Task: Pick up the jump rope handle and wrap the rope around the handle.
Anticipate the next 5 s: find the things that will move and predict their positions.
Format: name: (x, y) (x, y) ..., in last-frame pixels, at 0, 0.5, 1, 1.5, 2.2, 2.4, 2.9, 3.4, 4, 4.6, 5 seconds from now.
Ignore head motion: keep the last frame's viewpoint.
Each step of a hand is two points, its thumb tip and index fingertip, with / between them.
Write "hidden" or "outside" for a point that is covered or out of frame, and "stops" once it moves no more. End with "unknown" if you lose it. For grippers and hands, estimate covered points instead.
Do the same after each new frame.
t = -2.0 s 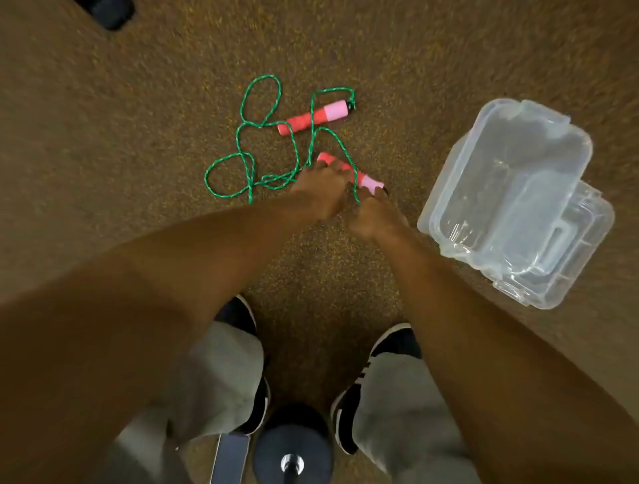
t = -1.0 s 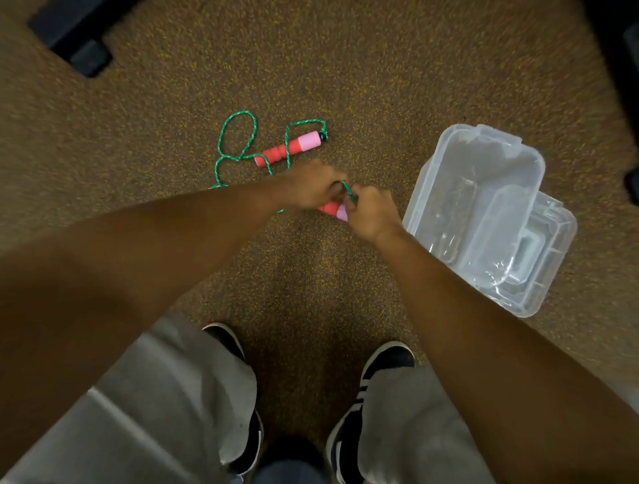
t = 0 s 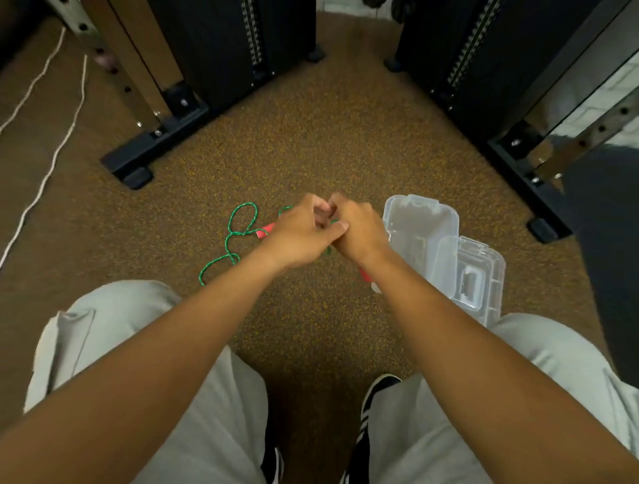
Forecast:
green jump rope with red and pink handles: (330, 242) (336, 219) (323, 221) (293, 247) (284, 255) (286, 260) (276, 258) (285, 243) (264, 243) (287, 257) (302, 246)
left hand: (343, 224)/(328, 212) (325, 220)/(332, 238) (294, 198)/(279, 198) (309, 213)/(324, 220) (313, 226)/(317, 223) (307, 226)/(322, 192) (292, 213)/(326, 174) (292, 194)/(312, 128) (248, 128)/(288, 132) (295, 155)/(337, 179) (268, 128)/(331, 146)
right hand: (329, 224)/(329, 218) (329, 223)/(329, 223) (301, 205)/(304, 225) (294, 251)/(290, 234) (322, 206)/(313, 202) (310, 212)/(313, 208) (327, 210)/(318, 211) (316, 214)/(304, 222) (286, 236)/(285, 237) (323, 209)/(321, 203) (338, 224)/(317, 222)

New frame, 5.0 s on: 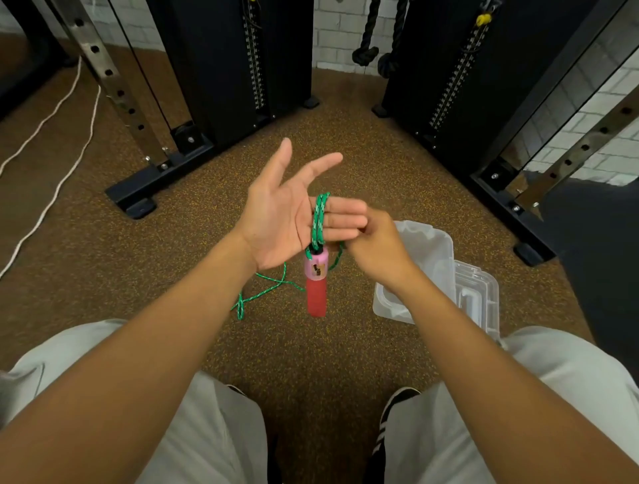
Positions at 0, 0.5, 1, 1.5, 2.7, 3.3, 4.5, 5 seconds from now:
green jump rope with red and pink handles: (316, 253) (307, 242) (320, 257) (326, 257) (314, 238) (332, 236) (312, 243) (323, 257)
left hand: (290, 145)/(341, 163) (280, 140)/(324, 136) (333, 171)/(357, 172) (316, 158)/(365, 190) (308, 158)/(327, 151) (293, 148)/(345, 155) (295, 160)/(333, 164) (320, 169)/(358, 182)
right hand: (347, 235)/(329, 231) (318, 244)/(333, 260) (349, 226)/(346, 227) (354, 211)/(352, 212) (330, 221)/(336, 238) (363, 200)/(357, 216) (326, 225)/(328, 230) (349, 212)/(348, 210)

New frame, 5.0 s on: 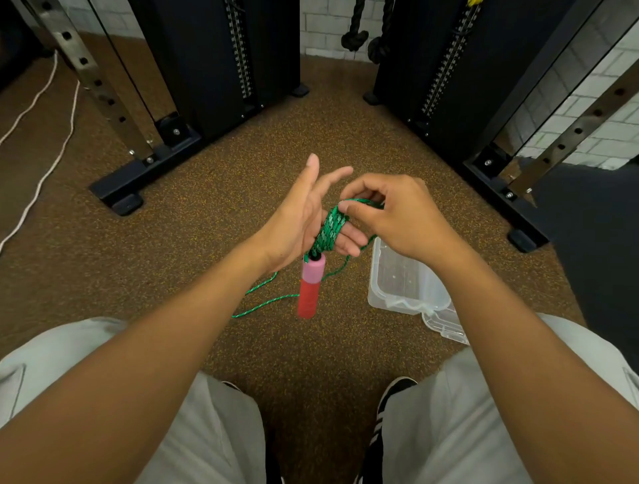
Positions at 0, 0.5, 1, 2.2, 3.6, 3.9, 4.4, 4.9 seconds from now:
green jump rope with red and pink handles: (316, 251) (310, 217) (303, 243) (303, 217) (318, 215) (300, 214) (307, 246) (312, 219)
left hand: (312, 160)/(352, 174) (242, 126)/(295, 129) (306, 160)/(326, 158) (235, 136)/(270, 138) (255, 129)/(312, 136) (255, 128)/(285, 130) (313, 159)/(335, 159) (243, 126)/(317, 143)
right hand: (342, 204)/(342, 203) (324, 219)/(331, 239) (328, 219)/(330, 229) (325, 224)/(319, 239) (331, 217)/(331, 237) (309, 236)/(321, 252) (319, 215)/(324, 232) (345, 186)/(350, 217)

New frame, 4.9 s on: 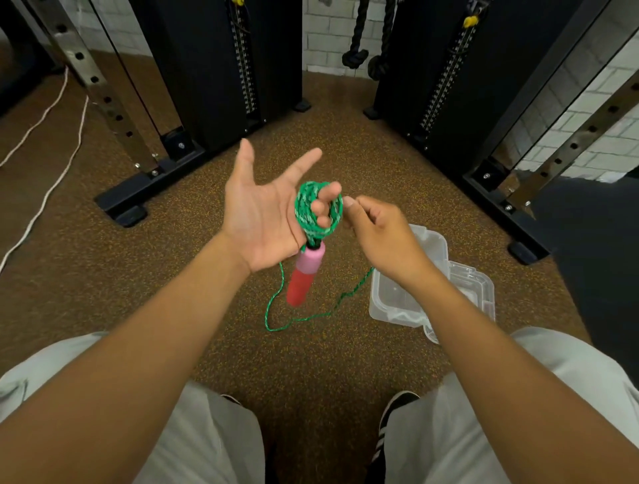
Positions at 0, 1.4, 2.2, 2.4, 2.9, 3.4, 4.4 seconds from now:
green jump rope with red and pink handles: (315, 234) (310, 234) (298, 262) (297, 256) (302, 209) (298, 253) (309, 214)
left hand: (249, 144)/(320, 160) (243, 146)/(316, 159) (308, 171)/(341, 193) (277, 146)/(343, 182) (223, 130)/(293, 134) (315, 173)/(345, 189) (227, 141)/(302, 146)
right hand: (347, 201)/(352, 231) (338, 206)/(324, 231) (312, 237)/(331, 256) (326, 208)/(343, 232) (314, 218)/(318, 252) (311, 246)/(335, 266) (327, 207)/(321, 229)

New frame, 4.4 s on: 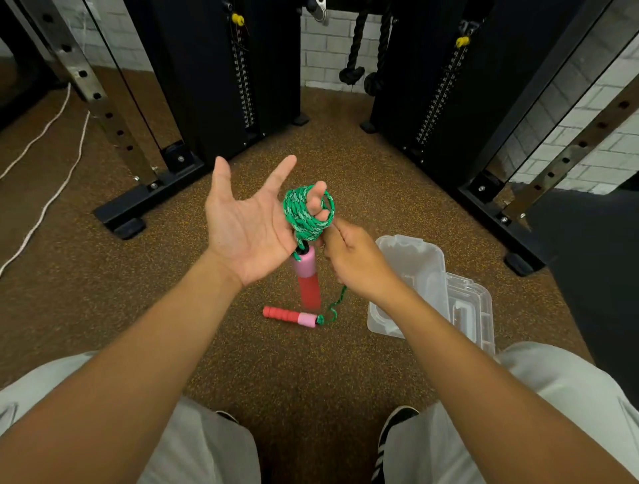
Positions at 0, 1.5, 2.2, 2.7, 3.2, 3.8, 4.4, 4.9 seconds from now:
green jump rope with red and pink handles: (306, 230) (306, 278) (286, 229) (300, 284) (322, 275) (303, 230) (302, 257) (298, 276)
left hand: (226, 160)/(299, 163) (269, 172)/(340, 207) (244, 155)/(263, 154) (320, 200)/(339, 218) (265, 170)/(335, 198) (241, 157)/(282, 164) (296, 184)/(310, 183) (321, 193)/(344, 246)
right hand: (324, 222)/(318, 244) (331, 216)/(345, 248) (296, 258)/(302, 279) (312, 257)/(317, 278) (337, 207)/(339, 233) (315, 242)/(305, 264) (322, 263)/(315, 271) (319, 261)/(315, 245)

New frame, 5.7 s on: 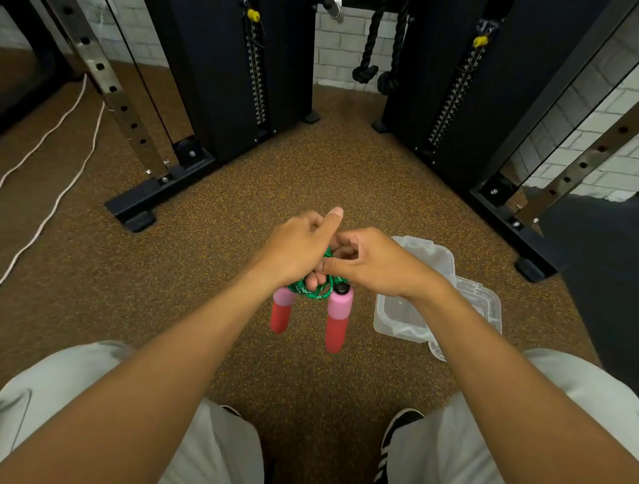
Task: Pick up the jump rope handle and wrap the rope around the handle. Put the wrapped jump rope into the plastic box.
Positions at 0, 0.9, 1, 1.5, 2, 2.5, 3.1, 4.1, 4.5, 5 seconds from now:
green jump rope with red and pink handles: (315, 292) (314, 254) (318, 251) (325, 239) (374, 219) (438, 225) (410, 273) (394, 291) (391, 290) (398, 287)
left hand: (340, 204)/(336, 236) (313, 244)/(325, 207) (315, 238)/(323, 203) (323, 216)/(326, 187) (367, 177)/(367, 156) (439, 193)/(436, 179) (413, 255)/(413, 247) (397, 277)/(403, 271) (391, 278)/(395, 273) (413, 286)/(413, 280)
right hand: (314, 265)/(323, 266) (322, 256)/(320, 227) (321, 278)/(316, 241) (301, 288)/(297, 266) (356, 258)/(350, 251) (425, 252)/(416, 251) (399, 292)/(398, 292) (399, 297)/(402, 296) (395, 294)/(396, 289) (437, 283)/(429, 276)

